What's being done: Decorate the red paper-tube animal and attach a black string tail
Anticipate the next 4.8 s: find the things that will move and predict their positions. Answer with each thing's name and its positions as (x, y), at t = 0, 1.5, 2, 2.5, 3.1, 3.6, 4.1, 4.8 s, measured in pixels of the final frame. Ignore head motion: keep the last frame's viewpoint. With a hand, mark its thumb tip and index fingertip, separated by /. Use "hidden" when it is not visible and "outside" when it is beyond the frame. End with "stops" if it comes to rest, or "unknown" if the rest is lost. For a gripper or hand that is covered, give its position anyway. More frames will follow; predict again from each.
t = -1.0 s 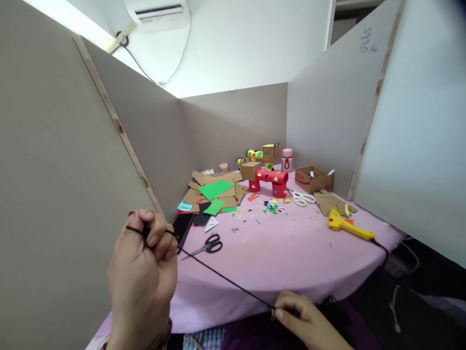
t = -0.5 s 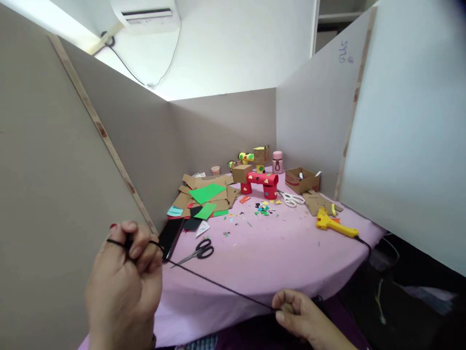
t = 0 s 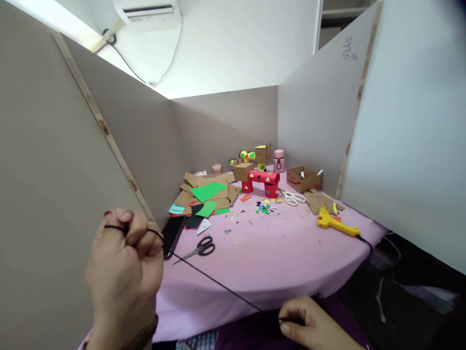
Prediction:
black string: (218, 283) (313, 267) (285, 279) (303, 263) (290, 255) (287, 261) (288, 267) (285, 268)
left hand: (131, 211)/(126, 222) (262, 250)/(264, 253) (281, 266)/(284, 261) (243, 260)/(244, 259) (289, 255)/(290, 265) (277, 246)/(277, 256) (285, 250)/(281, 263) (279, 245)/(276, 260)
right hand: (282, 330)/(288, 337) (368, 281)/(367, 292) (295, 278)/(289, 292) (308, 257)/(312, 273) (296, 253)/(302, 269) (292, 261)/(291, 278) (291, 257)/(277, 253) (288, 276)/(289, 296)

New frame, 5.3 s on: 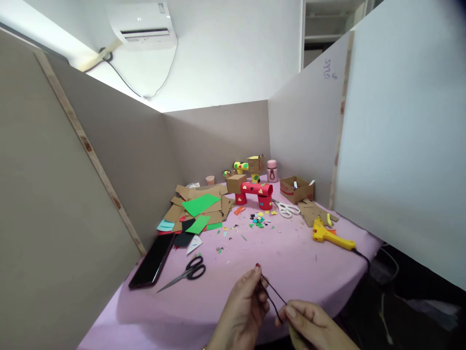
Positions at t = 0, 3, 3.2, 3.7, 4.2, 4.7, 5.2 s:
black string: (275, 296) (292, 314) (289, 316) (296, 301) (297, 302) (296, 308) (294, 309)
right hand: (284, 304)/(280, 334) (294, 293)/(306, 315) (293, 293)/(307, 315) (290, 299)/(293, 318) (298, 285)/(306, 307) (299, 331)/(302, 343) (302, 307)/(297, 320)

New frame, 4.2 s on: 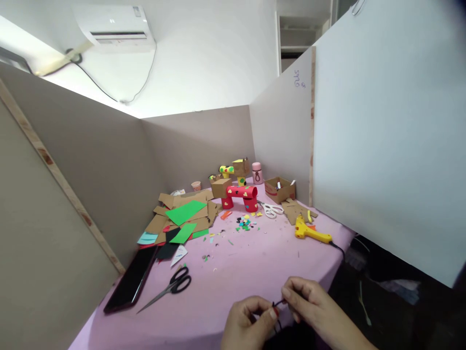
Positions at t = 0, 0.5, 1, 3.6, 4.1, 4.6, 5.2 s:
black string: (279, 303) (277, 309) (276, 311) (276, 314) (273, 310) (272, 314) (274, 303)
left hand: (278, 309)/(279, 323) (274, 302)/(274, 313) (268, 300)/(270, 309) (277, 307)/(281, 310) (281, 316)/(284, 306) (265, 295)/(266, 309) (254, 293)/(257, 303)
right hand: (278, 286)/(288, 308) (279, 333)/(284, 344) (281, 308)/(279, 322) unknown

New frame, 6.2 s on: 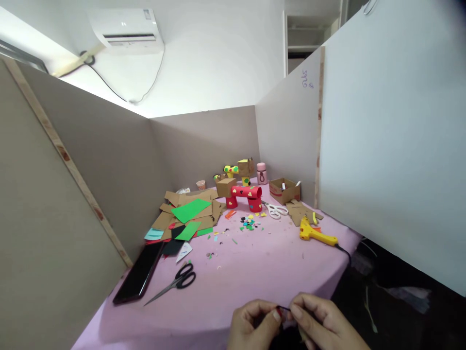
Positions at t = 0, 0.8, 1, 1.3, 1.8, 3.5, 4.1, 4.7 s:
black string: (285, 309) (278, 310) (280, 319) (279, 319) (275, 309) (280, 318) (278, 317) (279, 314)
left hand: (282, 310)/(285, 320) (279, 312)/(286, 308) (275, 308)/(279, 306) (273, 304)/(275, 311) (262, 300)/(263, 293) (275, 311)/(280, 311) (266, 304)/(270, 304) (266, 304)/(267, 308)

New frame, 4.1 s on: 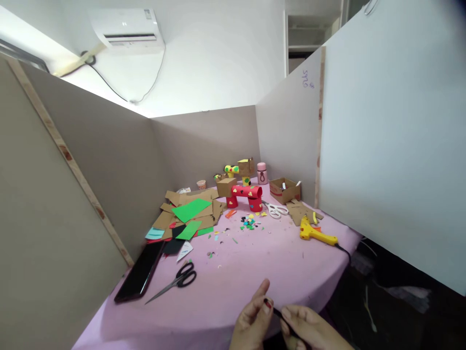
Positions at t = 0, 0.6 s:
right hand: (283, 307)/(284, 336) (288, 304)/(295, 331)

